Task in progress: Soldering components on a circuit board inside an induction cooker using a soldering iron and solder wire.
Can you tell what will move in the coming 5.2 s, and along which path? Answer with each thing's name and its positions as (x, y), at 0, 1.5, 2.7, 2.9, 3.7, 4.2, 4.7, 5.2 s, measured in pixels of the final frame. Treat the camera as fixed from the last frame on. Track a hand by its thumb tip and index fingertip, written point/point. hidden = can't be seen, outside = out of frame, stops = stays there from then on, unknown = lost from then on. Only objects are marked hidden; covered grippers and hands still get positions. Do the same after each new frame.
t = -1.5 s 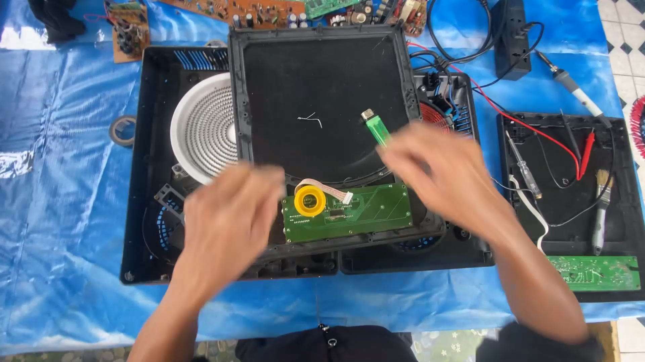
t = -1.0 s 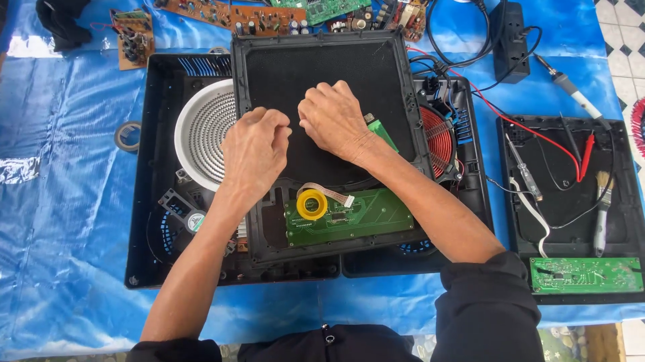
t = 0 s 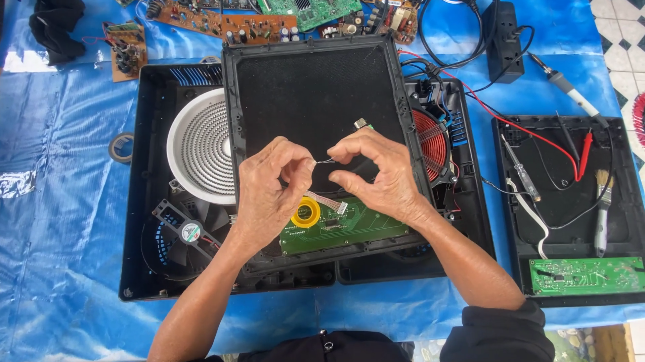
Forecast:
short piece of solder wire: (322, 162) hidden hidden (357, 186) (363, 194) (365, 202) (368, 211) (361, 204)
left hand: (309, 161)/(314, 168) (331, 205)/(329, 221) (331, 198)/(324, 190) (337, 195)/(333, 194) (347, 203)/(345, 215) (350, 217)/(345, 233) (353, 216)/(346, 227) (329, 200)/(339, 213)
right hand: (327, 173)/(331, 153) (364, 203)/(348, 197) (351, 189)/(346, 186) (359, 185)/(350, 181) (374, 189)/(362, 189) (370, 216)/(359, 211) (364, 210)/(362, 207) (377, 176)/(365, 182)

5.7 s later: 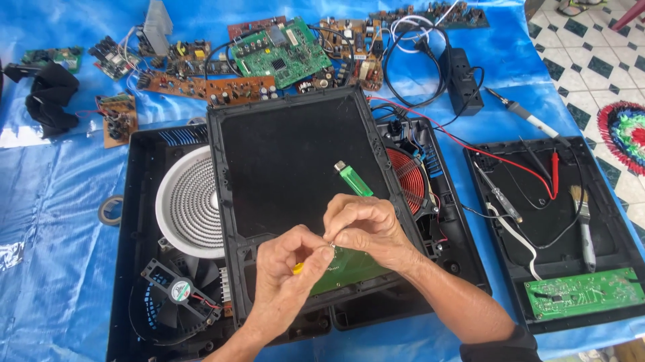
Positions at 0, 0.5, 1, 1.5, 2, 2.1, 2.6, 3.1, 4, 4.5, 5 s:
yellow plastic solder spool: (299, 268) (299, 268) (299, 268) (294, 256) (284, 255) (279, 253) (295, 252) (297, 253) (290, 252) (295, 249) (295, 257)
short piece of solder wire: (332, 244) (328, 243) (321, 232) (318, 230) (320, 232) (321, 233) (323, 235) (320, 242) (310, 245) (316, 238) (319, 242)
left hand: (330, 249)/(324, 267) (322, 245)/(319, 262) (316, 249)/(305, 228) (302, 274)/(290, 238) (292, 270)/(282, 237) (285, 266)/(280, 231) (298, 272)/(295, 231) (307, 271)/(297, 238) (289, 268)/(294, 224) (297, 265)/(277, 225) (289, 262)/(290, 245)
right hand: (331, 238)/(328, 239) (326, 239)/(331, 238) (329, 224)/(334, 229) (324, 223)/(323, 226) (335, 258)/(335, 264) (333, 263)/(337, 265) (331, 230)/(330, 230) (331, 235)/(330, 235) (324, 250)/(315, 241) (327, 238)/(320, 233) (327, 240)/(322, 235)

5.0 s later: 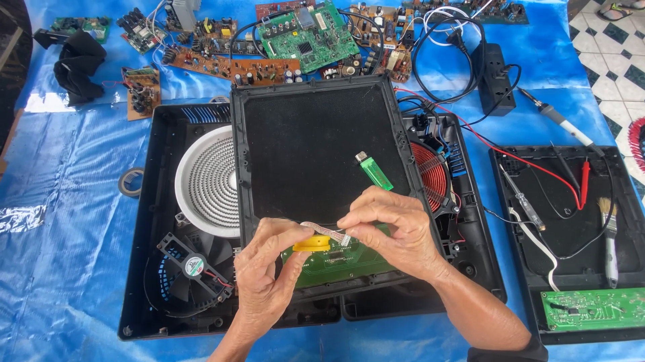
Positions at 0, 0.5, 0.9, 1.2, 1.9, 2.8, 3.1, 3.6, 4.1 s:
yellow plastic solder spool: (312, 243) (312, 235) (308, 230) stops
short piece of solder wire: (338, 230) (330, 230) (328, 230) (325, 231) (326, 235) (324, 235) stops
left hand: (306, 248)/(309, 231) (306, 245)/(309, 230) (310, 241)/(311, 231) (310, 239)/(315, 232) (310, 241)/(312, 234) (312, 249)/(303, 243) stops
right hand: (346, 229)/(341, 224) (340, 231)/(336, 227) (340, 229)/(335, 226) (338, 232)/(331, 229) (336, 233)/(335, 238) (327, 240)/(328, 230) (325, 236)/(324, 231) stops

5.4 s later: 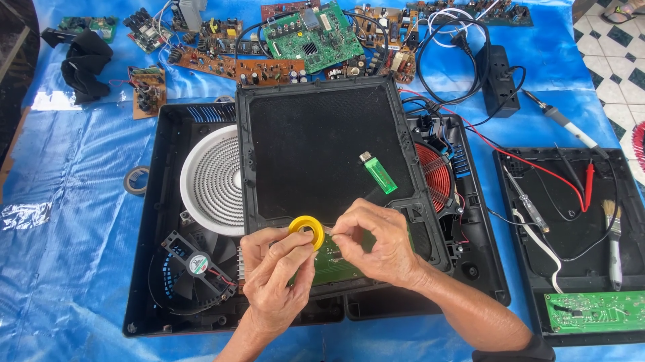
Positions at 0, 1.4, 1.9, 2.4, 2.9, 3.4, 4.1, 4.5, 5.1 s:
yellow plastic solder spool: (306, 231) (314, 225) (294, 238) (346, 221) (352, 226) (332, 220) (322, 225) stops
short piece of solder wire: (329, 235) hidden hidden hidden hidden hidden hidden (343, 214) hidden
left hand: (317, 244)/(312, 245) (299, 253)/(283, 220) (267, 227)/(314, 206) (230, 235)/(225, 192) (57, 219)/(64, 179) (130, 171)/(109, 138) (333, 243)/(323, 205) stops
right hand: (335, 233)/(335, 236) (333, 218)/(323, 223) (321, 233)/(312, 234) (366, 223)/(366, 222) (374, 229)/(368, 227) (352, 219)/(343, 219) (356, 222)/(339, 212) (359, 219)/(353, 205) (342, 224)/(343, 227)

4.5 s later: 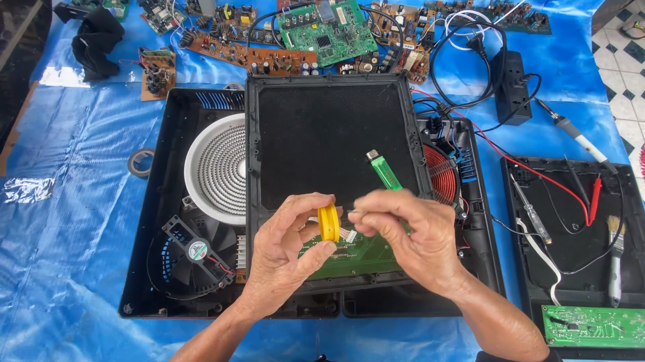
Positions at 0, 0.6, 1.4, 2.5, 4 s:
yellow plastic solder spool: (329, 223) (327, 226) (327, 230) (328, 232) (341, 243)
left hand: (334, 243)/(332, 204) (337, 244)/(328, 205) (341, 242)/(325, 211) (321, 237)/(326, 234) (322, 244)/(325, 249)
right hand: (364, 218)/(359, 203) (346, 222)/(347, 225) (359, 229)/(351, 236) (344, 238)/(343, 237) (329, 257)/(335, 225)

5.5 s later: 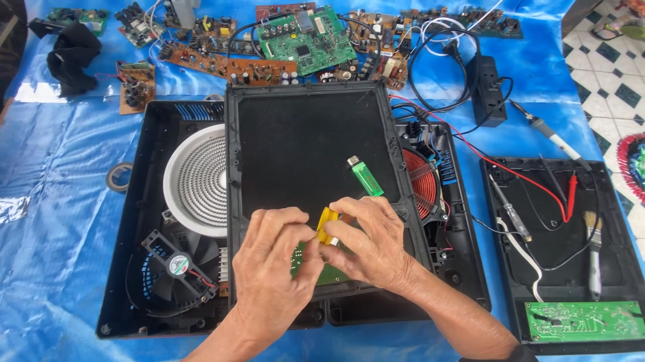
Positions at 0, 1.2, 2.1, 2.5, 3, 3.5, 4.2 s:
yellow plastic solder spool: (326, 225) (322, 232) (330, 254) (334, 261) (336, 260) (330, 264) (312, 275)
short piece of solder wire: hidden hidden (335, 240) (340, 244) (345, 237) (338, 243) (348, 230)
left hand: (304, 232)/(309, 241) (323, 235)/(320, 233) (332, 258)/(338, 249) (335, 263)/(341, 255) (334, 254)/(344, 250) (330, 254)/(341, 256) (316, 271)/(321, 268)
right hand: (319, 243)/(328, 229) (343, 222)/(334, 215) (339, 237)/(339, 239) (345, 237)/(343, 242) (362, 236)/(345, 223) (345, 239)/(344, 241) (398, 205)/(388, 211)

